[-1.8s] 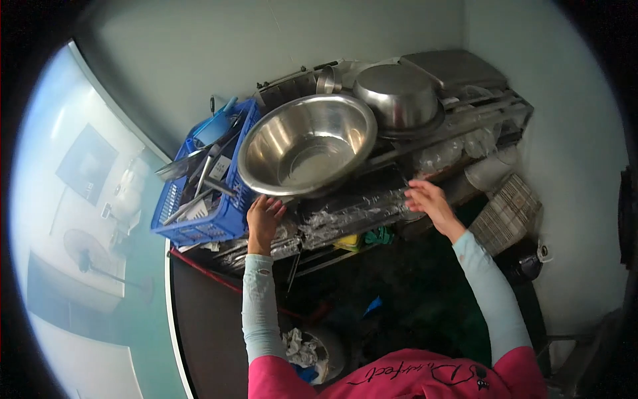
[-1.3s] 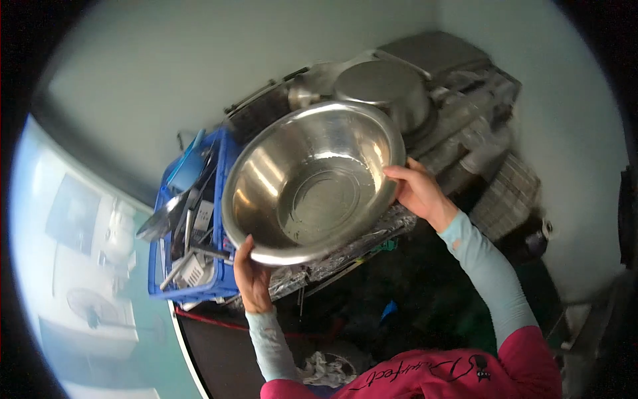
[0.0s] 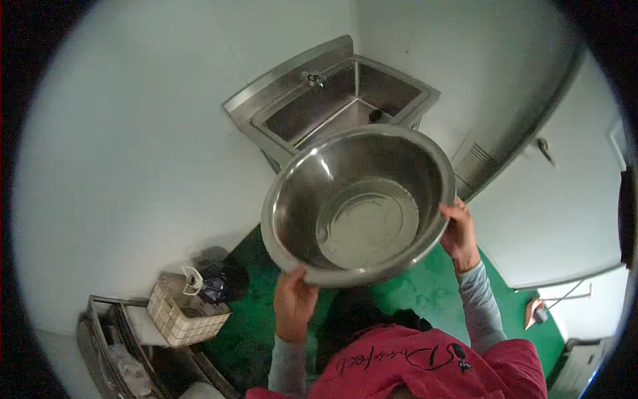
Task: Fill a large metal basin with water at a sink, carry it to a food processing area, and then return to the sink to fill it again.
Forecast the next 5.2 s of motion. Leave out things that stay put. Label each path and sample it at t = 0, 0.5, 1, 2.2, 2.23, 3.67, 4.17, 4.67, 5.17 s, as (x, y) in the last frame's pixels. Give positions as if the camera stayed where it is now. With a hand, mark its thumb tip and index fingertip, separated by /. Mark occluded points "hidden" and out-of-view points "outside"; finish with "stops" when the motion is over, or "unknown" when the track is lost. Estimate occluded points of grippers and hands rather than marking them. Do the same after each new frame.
large stainless steel basin: (359, 205) (358, 108) (344, 110) (341, 97) (342, 96) (345, 126) (348, 127) (350, 122) (344, 118)
left hand: (295, 267)/(298, 261) (329, 129)/(331, 126) (360, 122)/(350, 120) (345, 103)/(339, 103) (345, 103)/(340, 103) (380, 157)/(374, 154) (379, 152)/(371, 150) (377, 143)/(367, 140) (362, 136)/(358, 139)
right hand: (445, 207)/(442, 197) (420, 89)/(416, 91) (344, 74)/(343, 73) (325, 82)/(316, 80) (324, 84)/(315, 81) (364, 91)/(360, 94) (365, 89)/(365, 92) (374, 90)/(372, 93) (369, 89)/(367, 93)

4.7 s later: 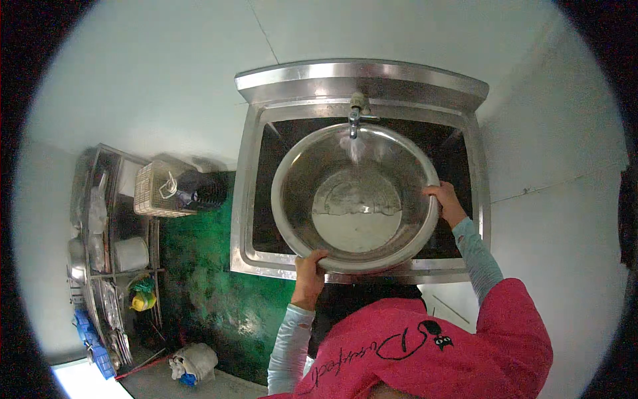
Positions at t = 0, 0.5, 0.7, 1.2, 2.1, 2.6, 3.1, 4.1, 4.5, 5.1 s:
large stainless steel basin: (355, 198) (361, 184) (365, 185) (364, 186) (366, 185) (366, 184) (367, 185) (369, 186) (366, 181) (333, 237)
left hand: (325, 260)/(321, 246) (330, 234)/(328, 229) (335, 236)/(333, 230) (336, 237)/(337, 233) (337, 235)/(341, 233) (345, 241)/(342, 233) (344, 237)/(345, 232) (351, 237)/(354, 234) (346, 232)/(344, 227) (308, 312)/(305, 304)
right hand: (427, 189)/(427, 185) (429, 178)/(428, 176) (432, 170)/(434, 167) (367, 118)/(364, 106) (367, 112)/(369, 113) (366, 112)/(368, 112) (366, 111)/(369, 110) (352, 122)/(354, 122) (421, 151)/(426, 145) (410, 170)/(407, 174)

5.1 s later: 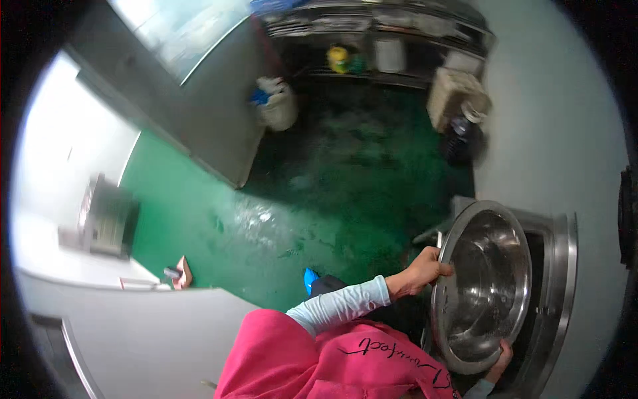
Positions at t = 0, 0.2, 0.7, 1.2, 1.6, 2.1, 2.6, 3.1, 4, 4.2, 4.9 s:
large stainless steel basin: (482, 286) (448, 268) (218, 200) (145, 201) (134, 169) (149, 118) (176, 73) (197, 45) (227, 15) (232, 10) outside
left hand: (453, 271)/(455, 267) (383, 266)/(390, 254) (187, 238)/(187, 233) (135, 241)/(135, 242) (121, 201)/(123, 201) (131, 139)/(133, 139) (159, 88)/(161, 87) (181, 57)/(182, 57) (213, 22)/(214, 23) (219, 18)/(220, 18) (235, 5)/(235, 6)
right hand: (504, 342)/(498, 340) (507, 324)/(505, 318) (289, 172)/(288, 160) (165, 166)/(166, 164) (151, 142)/(154, 141) (167, 102)/(170, 101) (191, 65)/(195, 63) (212, 37)/(215, 36) (241, 9)/(242, 9) (245, 5)/(247, 5) outside

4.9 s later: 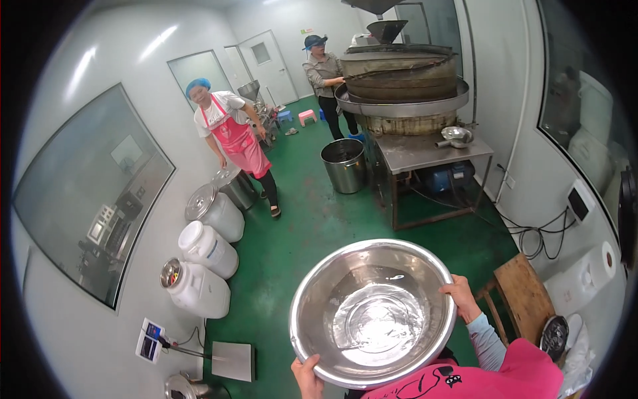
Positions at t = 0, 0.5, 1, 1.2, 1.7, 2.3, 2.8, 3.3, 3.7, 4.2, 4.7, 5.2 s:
large stainless steel basin: (373, 313) (318, 207) (294, 151) (285, 139) (278, 117) (288, 99) (307, 87) (323, 77) (337, 70) (353, 63) (365, 59) (369, 59)
left hand: (314, 358)/(311, 349) (275, 231)/(276, 230) (263, 166)/(264, 168) (258, 152)/(258, 153) (255, 125)/(256, 126) (270, 104)/(270, 105) (290, 89)/(292, 90) (308, 77)/(310, 78) (324, 69)/(326, 70) (342, 61)/(344, 62) (360, 52)/(362, 55) (369, 53)/(373, 53)
right hand: (440, 290)/(436, 283) (373, 194)/(372, 191) (330, 140)/(331, 140) (316, 130)/(317, 130) (301, 112)/(302, 113) (306, 97)/(308, 98) (320, 86)/(321, 87) (334, 78)/(336, 78) (344, 72)/(345, 72) (356, 64)/(358, 65) (363, 61)/(364, 61) (364, 61)/(365, 62)

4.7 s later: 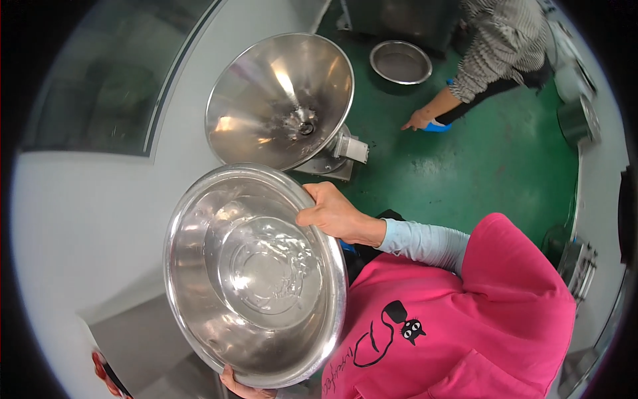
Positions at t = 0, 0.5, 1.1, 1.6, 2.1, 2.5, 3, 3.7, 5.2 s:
large stainless steel basin: (255, 275) (233, 254) (233, 245) (236, 260) (240, 252) (243, 237) (247, 249) (246, 252) (249, 247)
left hand: (226, 370)/(231, 352) (190, 327)/(180, 314) (190, 332)/(186, 307) (198, 327)/(194, 313) (201, 322)/(201, 310) (202, 302)/(198, 292) (207, 315)/(203, 306) stops
right hand: (298, 219)/(292, 212) (290, 220)/(290, 213) (295, 226)/(291, 213) (305, 220)/(302, 210) (304, 225)/(302, 213) (305, 214)/(303, 203) (304, 217)/(303, 204) stops

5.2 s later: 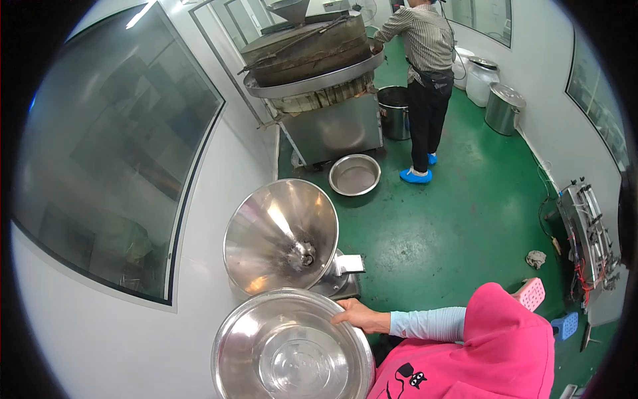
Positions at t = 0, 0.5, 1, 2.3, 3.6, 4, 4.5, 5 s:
large stainless steel basin: (293, 357) (292, 361) (293, 362) (294, 363) (288, 370) (286, 371) (282, 365) (281, 365)
right hand: (332, 321)/(325, 313) (332, 320)/(324, 312) (332, 321)/(325, 314) (333, 321)/(325, 312) (329, 320)/(322, 315) (329, 321)/(322, 317) (326, 325)/(320, 319) (320, 315)/(316, 313)

